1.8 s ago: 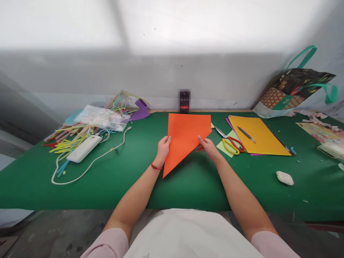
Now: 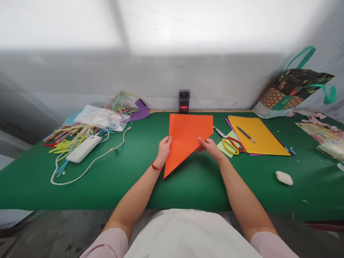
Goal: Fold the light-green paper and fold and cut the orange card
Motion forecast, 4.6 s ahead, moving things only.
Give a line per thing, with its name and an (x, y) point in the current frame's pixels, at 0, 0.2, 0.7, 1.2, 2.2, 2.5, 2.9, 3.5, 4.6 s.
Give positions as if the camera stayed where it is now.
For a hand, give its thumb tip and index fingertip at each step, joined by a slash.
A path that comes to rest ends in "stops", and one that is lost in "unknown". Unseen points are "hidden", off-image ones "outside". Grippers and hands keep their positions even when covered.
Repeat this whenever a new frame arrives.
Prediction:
folded orange card: (187, 135) (186, 135) (186, 133) (183, 132) (181, 131) (183, 133) (183, 134) (184, 132) (179, 131)
right hand: (199, 137)/(197, 145) (196, 138)/(195, 151) (190, 143)/(189, 156) (185, 144)/(187, 153) (182, 149)/(182, 160) (184, 146)/(182, 157) (188, 142)/(184, 156) (184, 148)/(182, 154) (174, 159)/(175, 166)

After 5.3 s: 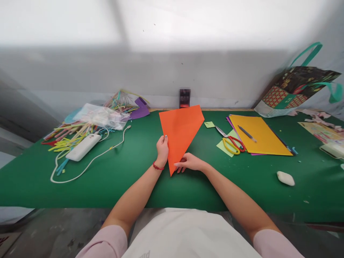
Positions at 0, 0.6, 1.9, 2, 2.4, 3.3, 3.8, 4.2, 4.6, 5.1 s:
folded orange card: (180, 130) (191, 131) (224, 120) (225, 120) (225, 121) (222, 121) (226, 121) (223, 121) (223, 121) (205, 123)
left hand: (167, 134)/(167, 142) (177, 136)/(177, 142) (186, 146)/(186, 150) (187, 145)/(186, 150) (188, 147)/(187, 151) (182, 144)/(182, 151) (183, 140)/(186, 149) (182, 141)/(185, 150) (182, 142)/(185, 150) (189, 149)/(187, 151)
right hand: (174, 163)/(174, 165) (191, 138)/(193, 143) (215, 128)/(214, 128) (216, 128)/(215, 128) (216, 127)/(215, 128) (213, 129)/(212, 129) (216, 128)/(215, 129) (215, 128)/(214, 128) (215, 128)/(214, 129) (203, 131)/(203, 134)

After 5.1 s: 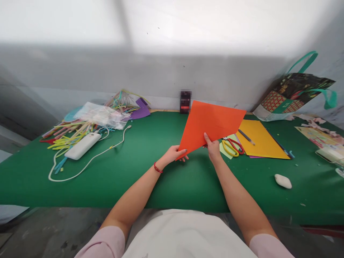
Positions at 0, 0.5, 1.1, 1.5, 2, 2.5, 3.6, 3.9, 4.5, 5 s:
folded orange card: (206, 125) (202, 125) (196, 125) (197, 124) (194, 128) (198, 127) (197, 127) (197, 128) (190, 133) (191, 135)
left hand: (190, 150)/(188, 152) (190, 152)/(188, 153) (190, 150)/(188, 151) (188, 145)/(188, 151) (188, 145)/(188, 150) (188, 146)/(188, 151) (179, 143)/(180, 143) (178, 142)/(179, 143) (175, 140)/(177, 140) (174, 138)/(176, 139)
right hand: (204, 133)/(203, 136) (199, 135)/(199, 138) (188, 145)/(191, 152) (188, 146)/(192, 154) (193, 140)/(194, 155) (205, 133)/(205, 144) (214, 131)/(215, 139) (214, 131)/(216, 138) (210, 133)/(212, 139) (209, 136)/(211, 139)

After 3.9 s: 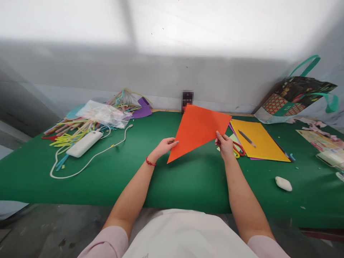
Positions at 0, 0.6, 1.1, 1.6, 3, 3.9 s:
folded orange card: (198, 128) (192, 133) (193, 135) (187, 125) (171, 127) (178, 124)
scissors with red and yellow handles: (235, 148) (235, 148) (235, 148) (235, 148) hidden (213, 139)
left hand: (179, 142)/(181, 144) (176, 140)/(179, 140) (176, 138)/(178, 139) (188, 145)/(189, 138) (176, 138)/(176, 141) (191, 137)/(190, 133)
right hand: (216, 132)/(218, 139) (211, 134)/(213, 139) (211, 137)/(212, 140) (200, 137)/(198, 140) unknown

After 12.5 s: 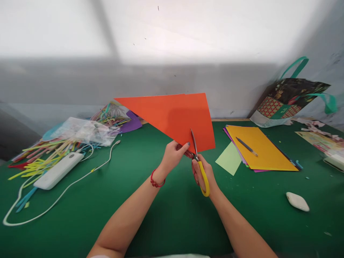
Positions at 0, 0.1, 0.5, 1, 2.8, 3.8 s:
folded orange card: (176, 117) (176, 117) (172, 121) (167, 118) hidden (179, 125)
left hand: (191, 143)/(189, 149) (191, 143)/(189, 149) (183, 137)/(183, 141) (182, 138)/(182, 145) unknown
right hand: (191, 159)/(189, 162) (191, 159)/(189, 161) (189, 161)/(187, 162) (189, 161)/(187, 162) (193, 162)/(185, 163) (201, 157)/(196, 165)

